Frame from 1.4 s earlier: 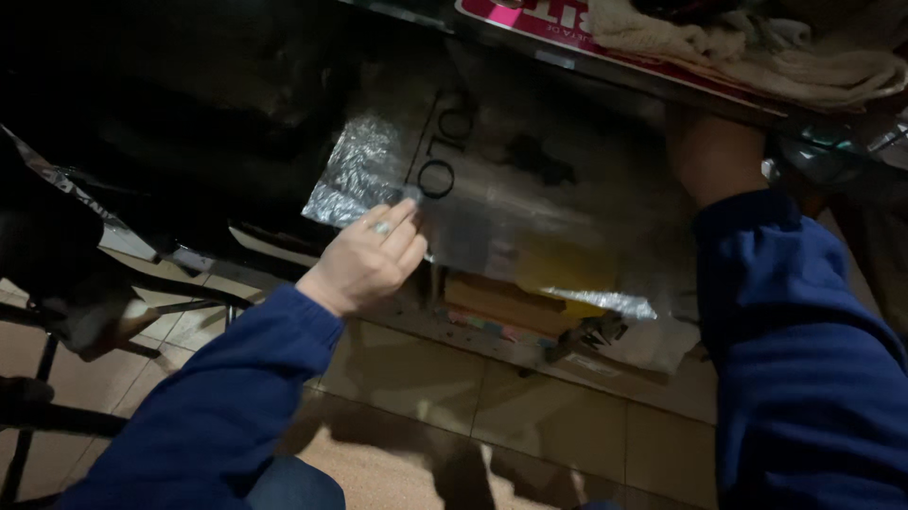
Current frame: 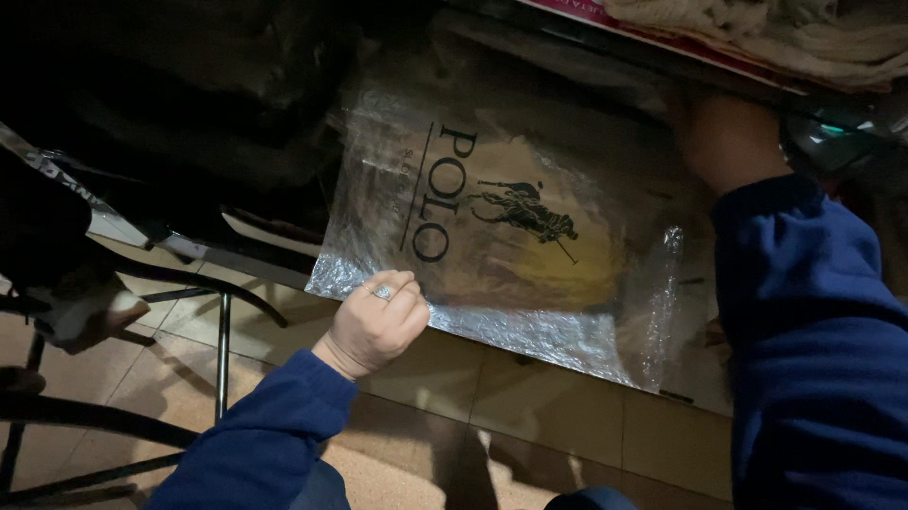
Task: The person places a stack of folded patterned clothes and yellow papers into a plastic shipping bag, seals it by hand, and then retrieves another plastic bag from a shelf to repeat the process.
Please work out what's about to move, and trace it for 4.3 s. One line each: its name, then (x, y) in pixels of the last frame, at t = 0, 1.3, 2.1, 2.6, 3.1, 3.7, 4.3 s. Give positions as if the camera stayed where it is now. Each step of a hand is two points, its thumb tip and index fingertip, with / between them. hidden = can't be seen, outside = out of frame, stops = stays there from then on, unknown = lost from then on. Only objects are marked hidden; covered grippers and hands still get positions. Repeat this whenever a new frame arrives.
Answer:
clear POLO plastic bag: (504, 227) (514, 349) (516, 381) (486, 377) (492, 310) (498, 299) (493, 342)
left hand: (415, 286)/(413, 310) (455, 388)/(416, 398) (446, 358)/(396, 358) (375, 272)/(345, 302) (376, 264)/(352, 296) (376, 263)/(365, 286) (415, 322)/(424, 319)
right hand: (667, 98)/(683, 104) (664, 109)/(687, 133) (561, 343)/(540, 304) (694, 468)/(573, 354) (612, 273)/(616, 270) (619, 200)/(617, 218) (529, 241)/(528, 212)

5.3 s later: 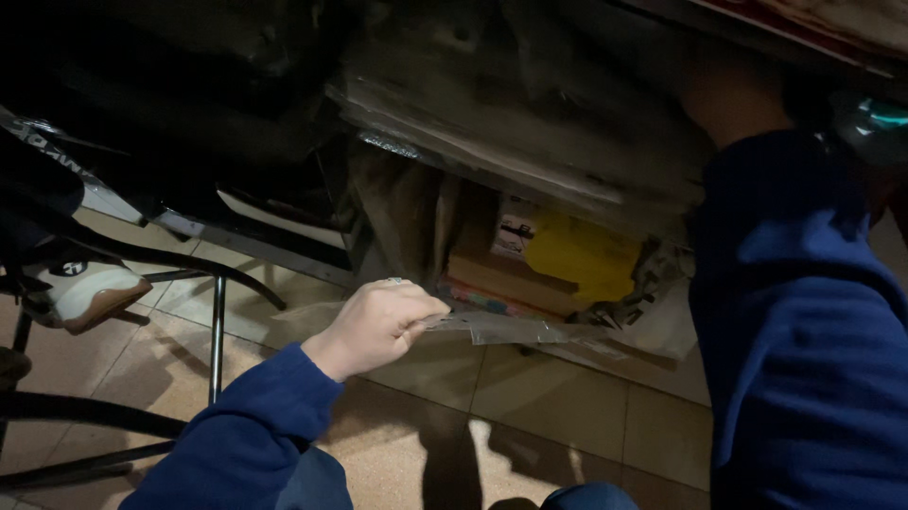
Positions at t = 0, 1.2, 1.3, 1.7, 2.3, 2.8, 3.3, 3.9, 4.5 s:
clear POLO plastic bag: (475, 331) (446, 333) (452, 330) (459, 351) (525, 414) hidden hidden hidden hidden
left hand: (419, 319)/(445, 314) (425, 323)/(440, 316) (422, 322)/(435, 318) (439, 341)/(432, 350) (479, 402)/(463, 428) unknown
right hand: (688, 69)/(692, 61) (493, 247)/(494, 212) (475, 265)/(470, 235) (477, 265)/(469, 258) (557, 446)/(538, 359) unknown

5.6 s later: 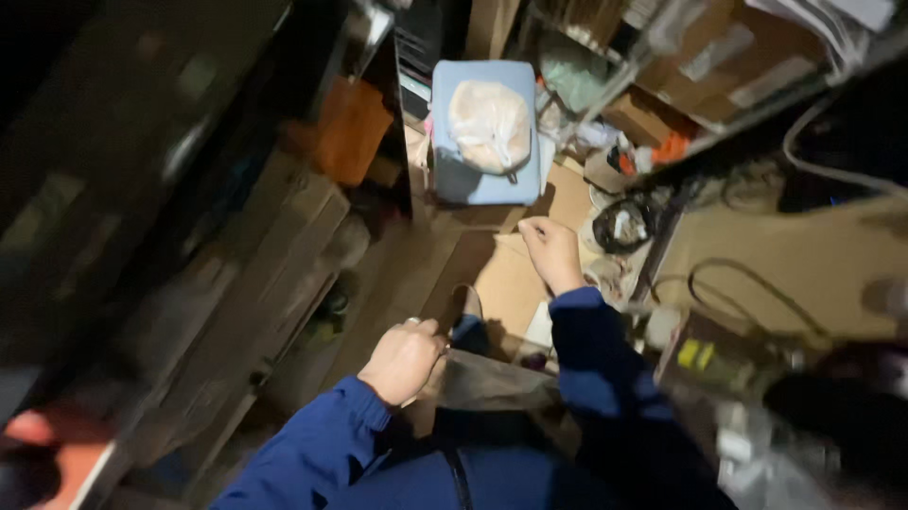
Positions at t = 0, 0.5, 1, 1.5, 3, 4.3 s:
clear POLO plastic bag: (482, 382) (497, 276) (494, 234) (505, 213) (508, 203) (508, 214)
white plastic bag of snacks: (490, 125) (487, 126) (493, 95) (488, 106) (493, 116) (492, 116)
left hand: (444, 357)/(436, 356) (456, 274)/(452, 280) (474, 249)/(474, 253) (486, 206)/(479, 200) (482, 197)/(484, 203) (494, 199)/(493, 207)
right hand: (519, 222)/(521, 223) (500, 160)/(505, 158) (515, 56)/(520, 60) (481, 143)/(501, 123) (494, 155)/(491, 160) (481, 170)/(482, 174)

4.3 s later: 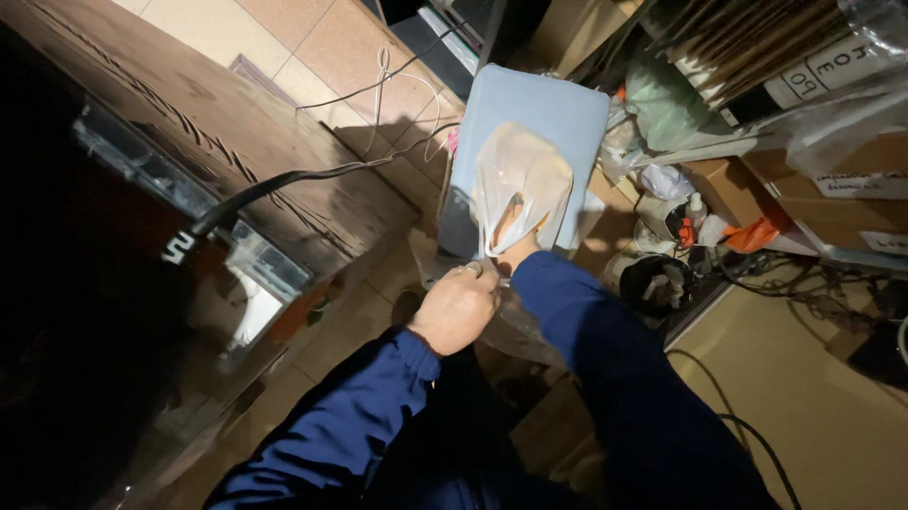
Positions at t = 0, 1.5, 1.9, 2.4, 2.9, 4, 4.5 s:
clear POLO plastic bag: (504, 319) (474, 391) (389, 492) outside outside outside outside
white plastic bag of snacks: (521, 187) (484, 226) (484, 226) (484, 226) hidden hidden hidden
left hand: (491, 294)/(489, 302) (397, 395)/(399, 407) outside outside outside outside outside
right hand: (496, 228)/(497, 227) (550, 315)/(557, 283) outside unknown

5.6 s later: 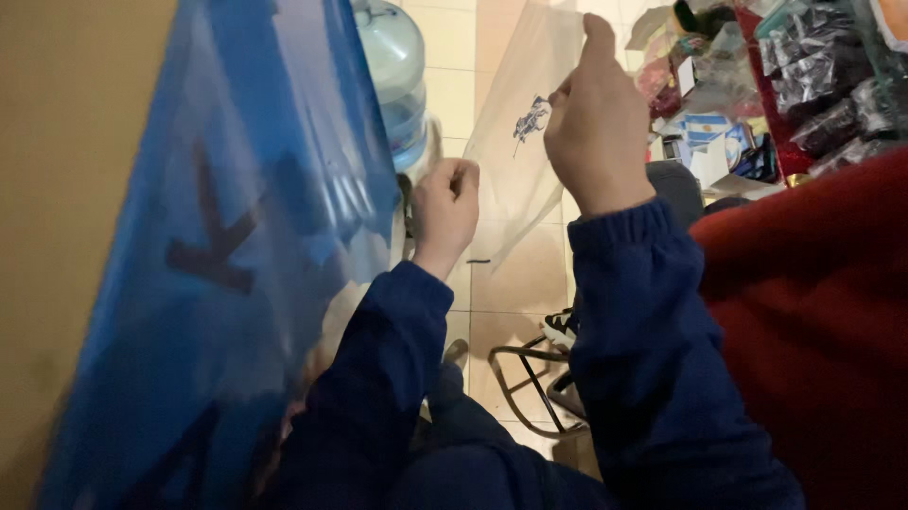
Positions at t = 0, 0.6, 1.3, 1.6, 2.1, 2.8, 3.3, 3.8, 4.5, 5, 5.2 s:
clear POLO plastic bag: (525, 135) (569, 84) (571, 33) outside outside outside outside outside outside outside outside
left hand: (469, 170)/(475, 178) (536, 79)/(535, 89) outside outside outside outside outside outside outside outside outside
right hand: (570, 97)/(589, 19) (599, 33)/outside outside outside outside outside outside outside outside outside outside

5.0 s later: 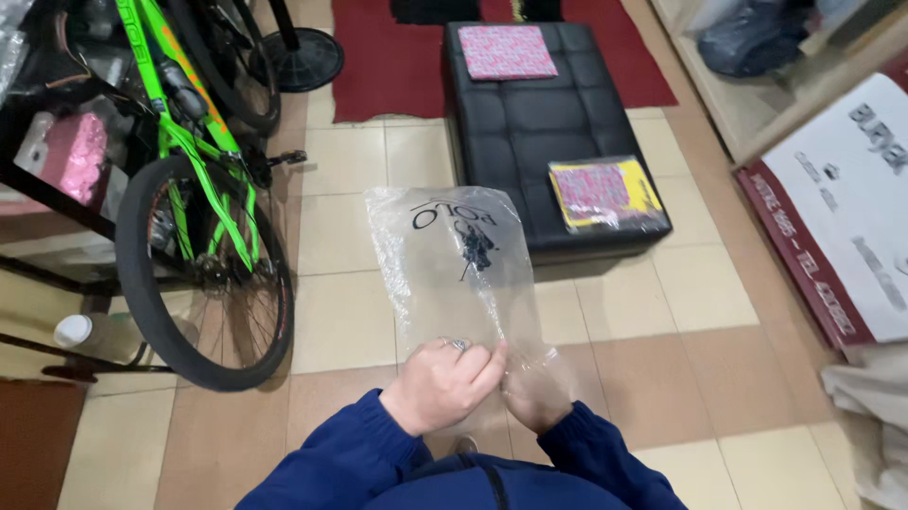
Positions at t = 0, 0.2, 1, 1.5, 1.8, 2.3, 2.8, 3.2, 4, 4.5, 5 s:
clear POLO plastic bag: (461, 283) (437, 228) (499, 72) (560, 88) (552, 140) (562, 126) stops
folded pink patterned cloth: (506, 52) (506, 52) (506, 52) (506, 52) (506, 52) (506, 52) (511, 62) (540, 54) (555, 131) stops
left hand: (486, 355)/(503, 348) (442, 262)/(453, 258) (466, 23)/(462, 36) (516, 69)/(515, 70) (496, 127)/(501, 128) (492, 55)/(492, 46) (481, 57)/(473, 56) (500, 54)/(501, 53) (522, 119)/(521, 122) (521, 130)/(518, 134) (522, 127)/(521, 130)
right hand: (499, 372)/(495, 372) (488, 304)/(468, 302) (455, 154)/(447, 140) (509, 134)/(515, 131) (475, 145)/(485, 146) (495, 94)/(495, 104) (497, 91)/(495, 101) (520, 94)/(522, 97) (534, 174)/(547, 184) stops

